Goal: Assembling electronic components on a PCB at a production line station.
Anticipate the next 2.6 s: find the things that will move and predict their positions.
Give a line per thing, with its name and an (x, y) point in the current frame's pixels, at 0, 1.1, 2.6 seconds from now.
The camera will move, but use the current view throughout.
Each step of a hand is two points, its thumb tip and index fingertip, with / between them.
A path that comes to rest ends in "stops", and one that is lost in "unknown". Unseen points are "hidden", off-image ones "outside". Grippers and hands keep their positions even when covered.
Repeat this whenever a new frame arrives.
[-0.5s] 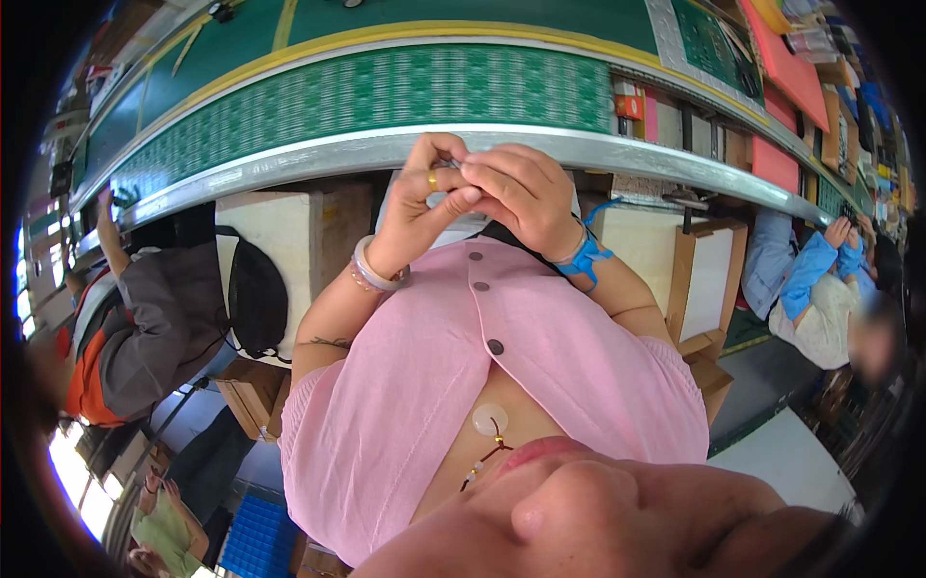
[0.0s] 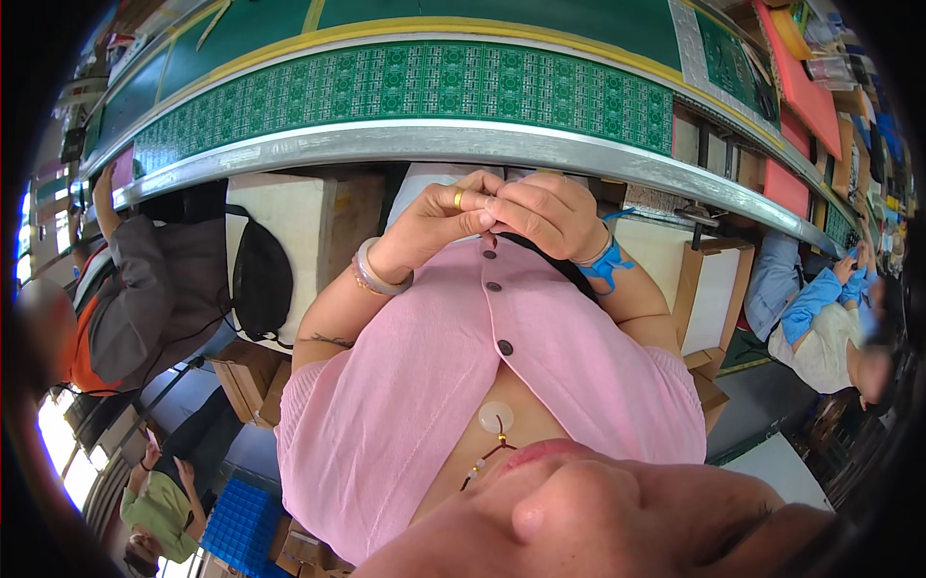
small black round components: hidden (481, 191) (596, 146)
long green PCB panel strip: (412, 81) (412, 81) (616, 100)
left hand: (491, 219)/(514, 219) (478, 215)/(464, 166) (436, 140)/(411, 90)
right hand: (495, 217)/(494, 200) (496, 215)/(503, 200) (601, 161)/(608, 138)

